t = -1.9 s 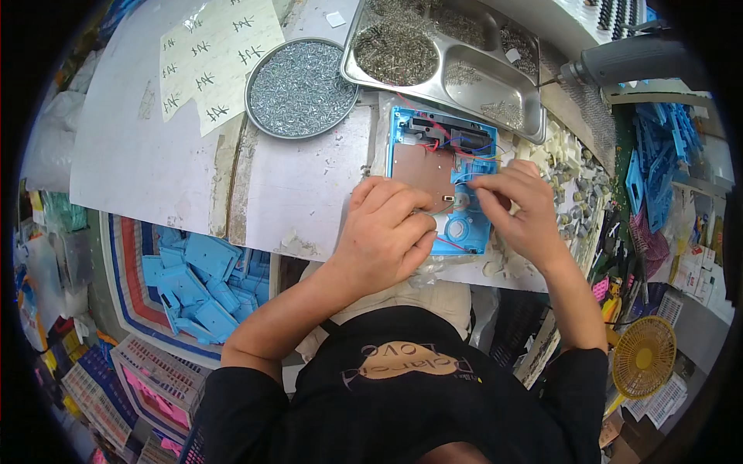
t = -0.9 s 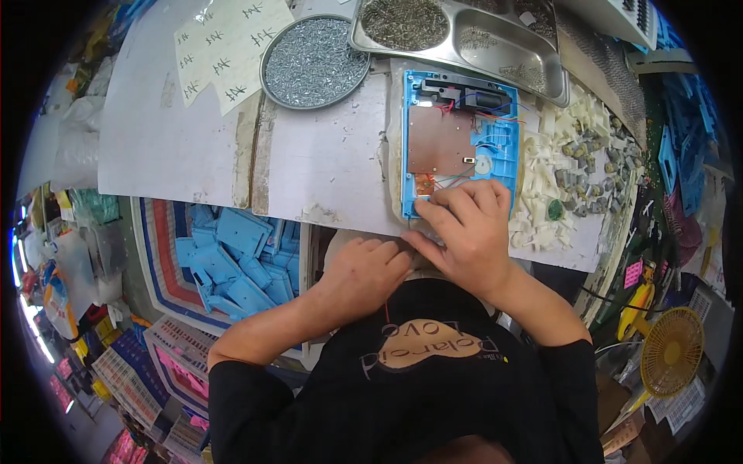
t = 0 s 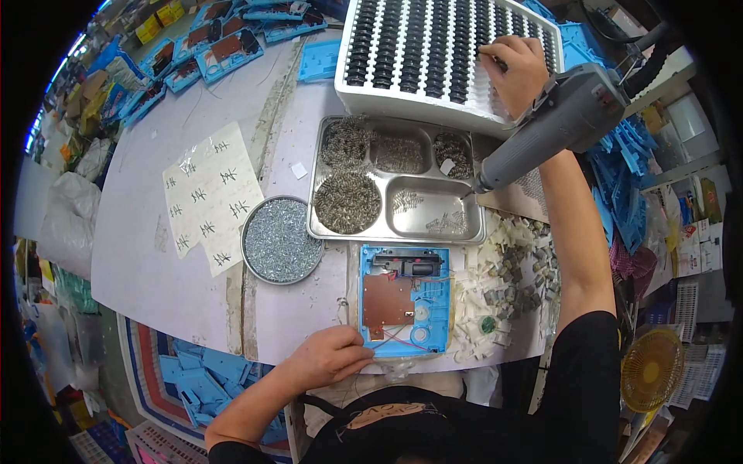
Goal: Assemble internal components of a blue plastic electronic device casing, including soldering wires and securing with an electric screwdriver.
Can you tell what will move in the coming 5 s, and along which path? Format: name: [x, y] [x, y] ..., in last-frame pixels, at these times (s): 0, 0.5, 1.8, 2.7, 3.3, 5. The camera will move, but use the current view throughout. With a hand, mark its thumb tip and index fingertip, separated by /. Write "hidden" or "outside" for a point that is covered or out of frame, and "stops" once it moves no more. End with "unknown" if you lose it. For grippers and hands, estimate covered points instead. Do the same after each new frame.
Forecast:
small round black speaker: [497, 61] [473, 276] [423, 332] stops
white plastic latch piece: hidden hidden [519, 274] [506, 288] [474, 347] [480, 343]
left hand: [367, 363]/[370, 355] [366, 355]/[367, 348] [412, 192]/[408, 185] [420, 193]/[417, 185] [409, 348]/[416, 318] [426, 300]/[424, 294]
right hand: [487, 56]/[484, 46] [485, 274]/[485, 263] [510, 277]/[521, 272] [495, 291]/[503, 287] [463, 361]/[472, 335] [473, 353]/[480, 332]

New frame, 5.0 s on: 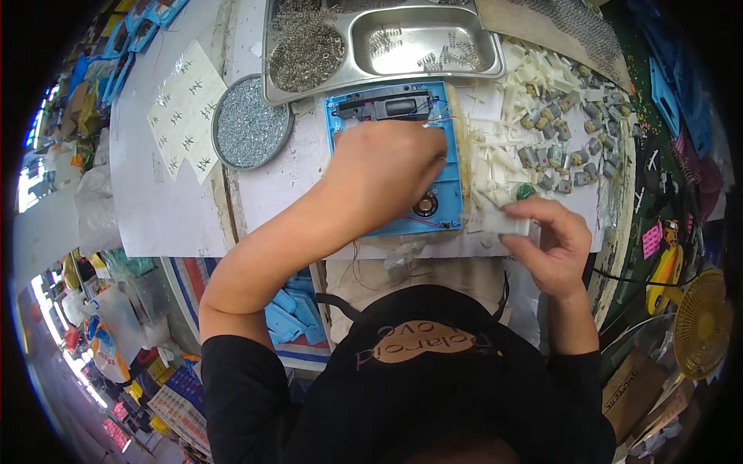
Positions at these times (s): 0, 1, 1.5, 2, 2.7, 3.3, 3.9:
white plastic latch piece: [505, 223] [420, 172] [436, 174] stops
small silver motor: hidden hidden [604, 120] [550, 151] [610, 170] [574, 186] [532, 193]
left hand: [432, 161]/[427, 153] [403, 162]/[394, 161] [386, 160]/[380, 160] [496, 178]/[511, 139] [542, 25]/[530, 15] [578, 35]/[577, 30] [450, 243]/[452, 230]
right hand: [501, 238]/[509, 208] [446, 187]/[433, 168] [585, 120]/[587, 109] [556, 158]/[557, 147] [590, 188]/[614, 150] [568, 205]/[577, 172] [537, 202]/[527, 174]

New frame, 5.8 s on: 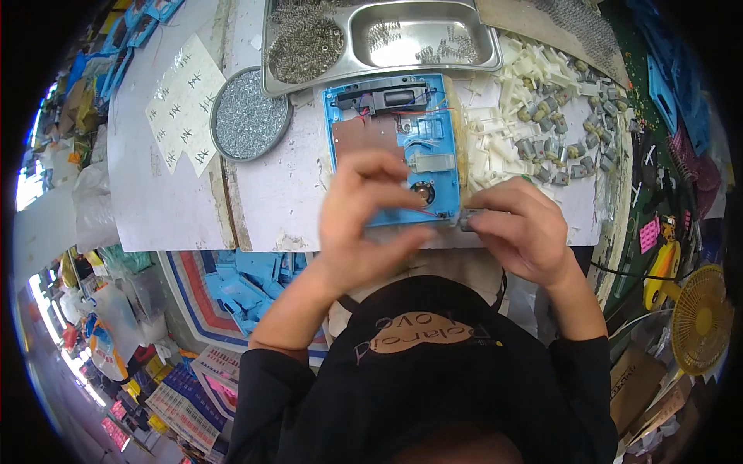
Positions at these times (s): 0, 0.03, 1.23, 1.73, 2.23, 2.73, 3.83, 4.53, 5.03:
small silver motor: [469, 219] [474, 217] [436, 125] [441, 120] [454, 125] [441, 127] [417, 130] [428, 129] [436, 129]
left hand: [423, 213]/[413, 193] [417, 201]/[405, 179] [389, 171]/[390, 151] [401, 169]/[402, 155] [411, 178]/[418, 165] [406, 184]/[415, 169] [394, 185]/[405, 166] [398, 190]/[419, 168] [314, 153]/[306, 129]
right hand: [479, 229]/[473, 213] [483, 225]/[478, 210] [445, 134]/[442, 110] [450, 131]/[446, 109] [461, 137]/[463, 114] [449, 136]/[447, 114] [418, 135]/[404, 121] [410, 138]/[396, 124] [424, 126]/[425, 115]

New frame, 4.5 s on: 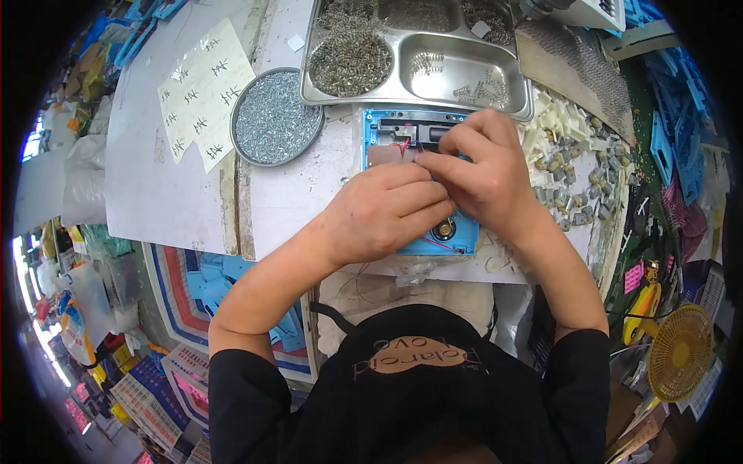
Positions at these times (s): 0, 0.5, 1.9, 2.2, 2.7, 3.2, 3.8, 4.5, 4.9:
black-handled soldering iron: hidden hidden [675, 259] [638, 260] [543, 232] [543, 228] [544, 227] [547, 229] [550, 228]
left hand: [422, 222]/[448, 205] [350, 173]/[352, 150] [452, 176]/[451, 168] [447, 172]/[447, 165] stops
right hand: [441, 174]/[433, 160] [456, 165]/[461, 155] [681, 280]/[681, 270] [641, 290]/[646, 278] [531, 237]/[541, 217] [529, 232]/[540, 212] [530, 233]/[543, 212] [533, 232]/[546, 211] [540, 232]/[554, 211]

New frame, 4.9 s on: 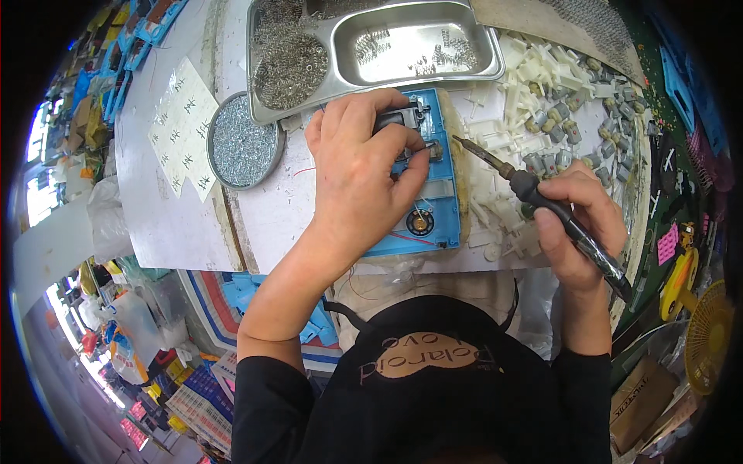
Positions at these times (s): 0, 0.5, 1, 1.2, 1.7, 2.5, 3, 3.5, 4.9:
black-handled soldering iron: [544, 206] [544, 207] [545, 210] [538, 222] [532, 223] [546, 225] [550, 226] [553, 217] [423, 102]
left hand: [415, 158]/[411, 152] [417, 158]/[413, 151] [419, 164]/[417, 156] [420, 167]/[418, 159] [419, 166]/[417, 158] [420, 166]/[418, 158] [418, 168]/[417, 158] [339, 182]/[333, 153] [375, 151]/[371, 142]
right hand: [532, 213]/[546, 185] [532, 213]/[544, 186] [531, 218]/[546, 193] [522, 229]/[534, 205] [517, 229]/[529, 205] [533, 237]/[548, 208] [533, 237]/[550, 209] [544, 229]/[556, 203] [405, 137]/[389, 79]

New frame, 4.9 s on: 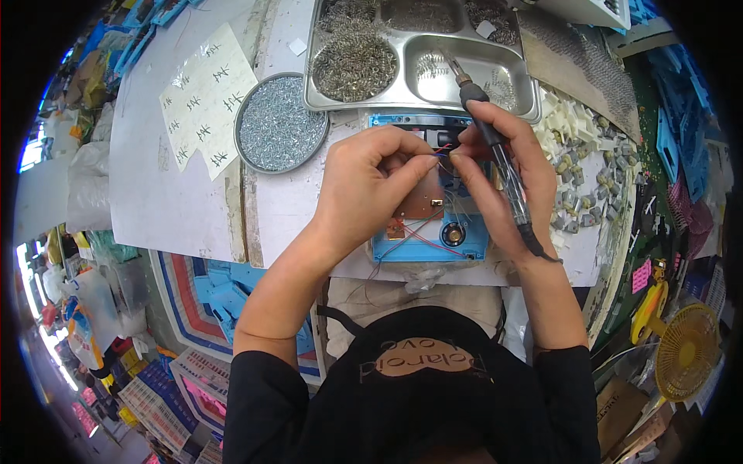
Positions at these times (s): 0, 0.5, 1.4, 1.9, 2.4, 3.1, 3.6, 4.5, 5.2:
black-handled soldering iron: [489, 131] [484, 134] [551, 201] [515, 235] [512, 232] [524, 234] [516, 222] [517, 222] [535, 231]
right hand: [461, 156]/[469, 104] [450, 158]/[463, 108] [525, 216]/[547, 185] [499, 235]/[503, 220] [496, 230]/[496, 219] [511, 237]/[514, 218] [504, 225]/[504, 206] [504, 226]/[506, 205] [521, 233]/[527, 213]

